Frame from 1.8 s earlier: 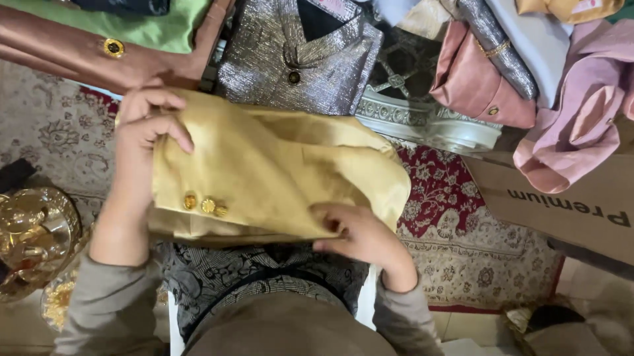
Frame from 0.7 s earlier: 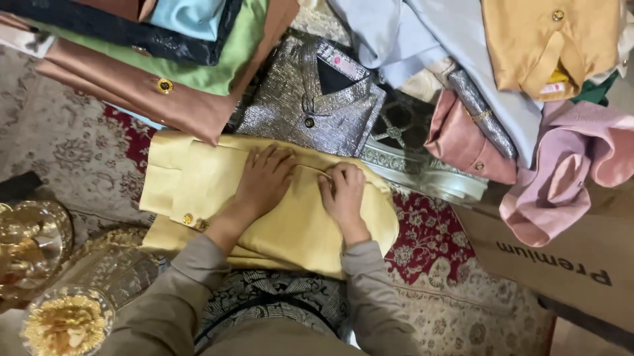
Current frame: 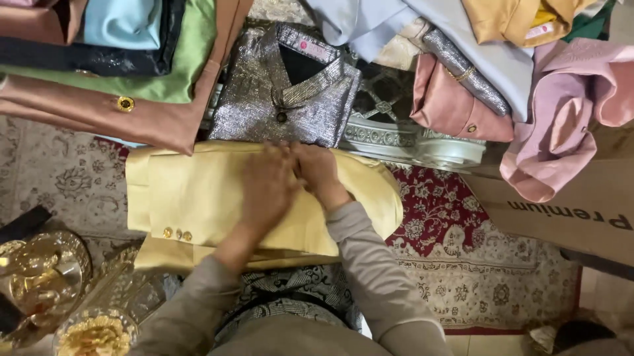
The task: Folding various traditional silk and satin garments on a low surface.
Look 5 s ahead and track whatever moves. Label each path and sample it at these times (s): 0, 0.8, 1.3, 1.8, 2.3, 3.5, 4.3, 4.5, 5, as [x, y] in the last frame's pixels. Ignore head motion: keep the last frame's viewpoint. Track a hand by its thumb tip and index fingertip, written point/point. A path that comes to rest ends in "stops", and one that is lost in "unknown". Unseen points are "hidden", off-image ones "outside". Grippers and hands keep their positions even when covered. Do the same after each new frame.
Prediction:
yellow satin jacket: [263, 205] [261, 209] [276, 217] [270, 212] [270, 212] [270, 212] [316, 206] [281, 212] [270, 206]
left hand: [293, 184]/[281, 159] [311, 251]/[328, 231] [248, 275]/[266, 251] [314, 218]/[313, 186] [312, 222]/[315, 194] [317, 227]/[314, 197] [350, 260]/[354, 231] [330, 295]/[340, 277] [259, 262]/[262, 255]
right hand: [286, 157]/[293, 153] [311, 190]/[316, 161] [296, 235]/[297, 200] [330, 208]/[333, 179] [329, 224]/[335, 195] [374, 273]/[361, 232] [355, 264]/[351, 263] [289, 274]/[273, 269] [293, 221]/[289, 186]

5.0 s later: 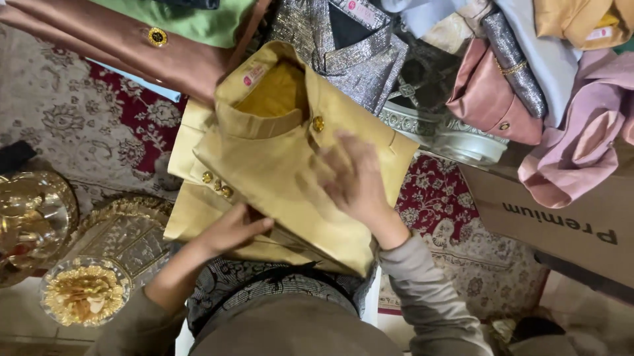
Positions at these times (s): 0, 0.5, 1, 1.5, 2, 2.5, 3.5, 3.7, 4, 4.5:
yellow satin jacket: [292, 168] [293, 171] [275, 180] [275, 183] [268, 180] [267, 188] [267, 194] stops
left hand: [271, 223]/[273, 217] [250, 179]/[257, 167] [229, 226]/[231, 224] [205, 199]/[211, 188] [187, 221]/[185, 201] [188, 220]/[192, 212] [254, 154]/[246, 120] [238, 152]/[229, 119] [288, 150]/[289, 119] [295, 149]/[288, 129]
right hand: [319, 187]/[324, 148] [326, 157]/[324, 132] [309, 125]/[299, 105] [275, 119]/[270, 104] [241, 118]/[240, 107] [235, 99]/[247, 109] [262, 158]/[267, 119] [307, 153]/[316, 116] [285, 173]/[284, 141] [316, 164]/[323, 128]

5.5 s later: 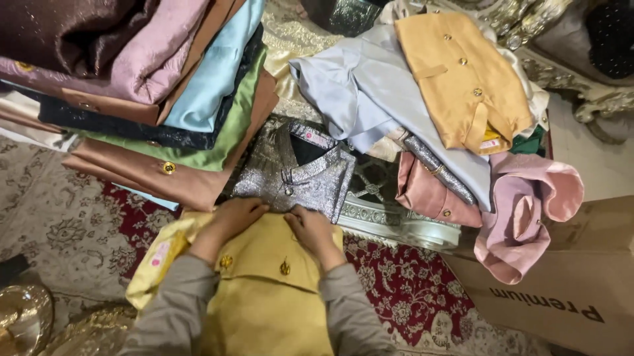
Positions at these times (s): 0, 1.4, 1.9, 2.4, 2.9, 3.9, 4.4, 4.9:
yellow satin jacket: [253, 277] [279, 292] [264, 283] [246, 297] [246, 297] [240, 299] [240, 294] [248, 287]
left hand: [266, 207]/[264, 205] [284, 216]/[270, 222] [276, 209]/[268, 215] [277, 239]/[274, 216] [265, 312]/[270, 265] outside [238, 344]/[239, 353] [260, 343]/[257, 335]
right hand: [285, 217]/[292, 221] [329, 223]/[334, 234] [295, 218]/[302, 215] [295, 231]/[297, 213] [283, 271]/[282, 239] [268, 254]/[269, 238] [277, 258]/[267, 234] [311, 259]/[294, 228]

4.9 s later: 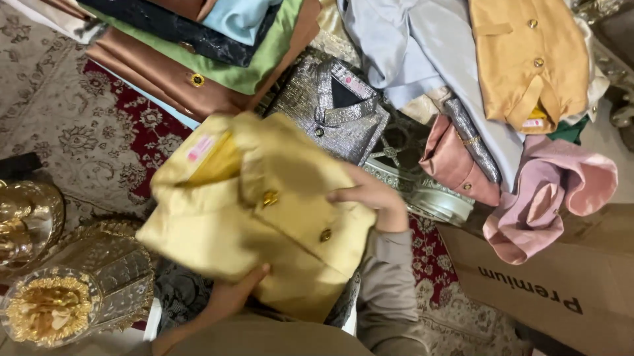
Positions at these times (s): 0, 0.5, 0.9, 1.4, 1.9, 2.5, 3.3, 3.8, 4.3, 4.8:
yellow satin jacket: [263, 213] [321, 135] [318, 142] [329, 143] [322, 143] [319, 151] [331, 125] [330, 138] [330, 138] [333, 125]
silver metallic garment: [332, 109] hidden hidden hidden hidden hidden [302, 236] hidden hidden hidden
left hand: [264, 267]/[261, 261] [293, 108]/[289, 67] [283, 118]/[269, 89] [290, 90]/[289, 100] [283, 91]/[278, 90] [282, 125]/[260, 94] [294, 110]/[288, 76] [342, 135]/[346, 99] [312, 206]/[319, 171] [294, 196]/[317, 181]
right hand: [332, 198]/[319, 165] [353, 175]/[364, 162] [376, 150]/[414, 147] [400, 131]/[389, 124] [385, 137]/[371, 134] [367, 154]/[378, 143] [376, 161]/[377, 149] [348, 139]/[384, 116] [340, 173]/[365, 151] [352, 165]/[376, 139]

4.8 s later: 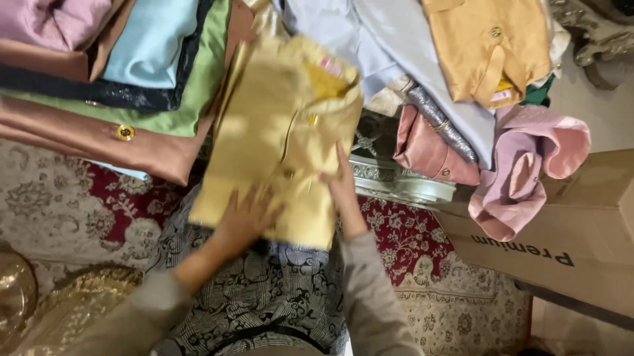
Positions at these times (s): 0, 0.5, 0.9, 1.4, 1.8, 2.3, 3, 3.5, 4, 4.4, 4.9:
yellow satin jacket: [282, 148] [294, 106] [277, 139] [277, 139] [279, 140] [283, 121] [304, 97] stops
orange buttoned vest: [488, 47] [488, 47] [488, 47] [488, 47] [488, 47] [488, 47] [488, 47] [488, 47] [486, 37] [468, 34] [427, 80]
left hand: [263, 221]/[284, 201] [302, 182]/[309, 153] [268, 239]/[280, 209] [227, 159]/[200, 145] [234, 135]/[228, 146] [239, 113]/[221, 63] [285, 100]/[285, 79] [388, 102]/[408, 79] [441, 60]/[460, 45] [428, 67]/[434, 54] [394, 126]/[413, 104]
right hand: [319, 174]/[340, 140] [352, 127]/[381, 94] [332, 166]/[323, 163] [326, 151]/[338, 135] [324, 154]/[340, 131] [331, 143]/[365, 110] [287, 112]/[309, 79] [400, 95]/[418, 70] [432, 77]/[469, 56] [434, 94]/[454, 66] [389, 145]/[414, 105]

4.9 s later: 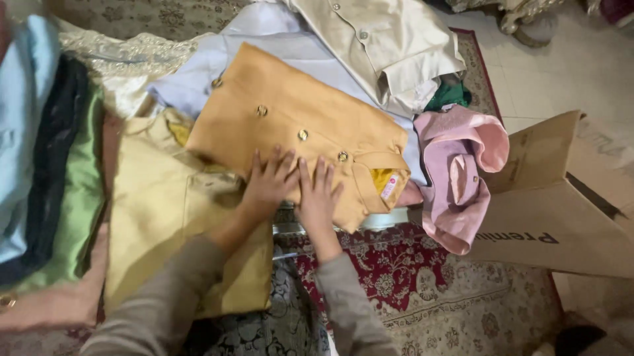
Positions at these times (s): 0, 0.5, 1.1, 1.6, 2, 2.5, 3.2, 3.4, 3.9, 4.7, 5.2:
orange buttoned vest: [302, 133] [269, 227] [222, 298] [223, 323] stops
left hand: [293, 186]/[299, 161] [235, 230]/[240, 223] [218, 346]/[229, 319] outside/[219, 311] [220, 322]/[205, 287] [172, 320]/[160, 290] [201, 346]/[187, 309] [208, 340]/[201, 308] [209, 310]/[200, 277] [195, 294]/[189, 262] [152, 294]/[131, 271]
right hand: [301, 202]/[302, 160] [321, 256]/[298, 242] outside/[230, 328] [261, 325]/[263, 285] [260, 310]/[266, 277] [267, 291]/[265, 279] [219, 327]/[213, 291] [224, 328]/[215, 297] [214, 286]/[215, 253] [202, 289]/[201, 255] [244, 258]/[256, 224]

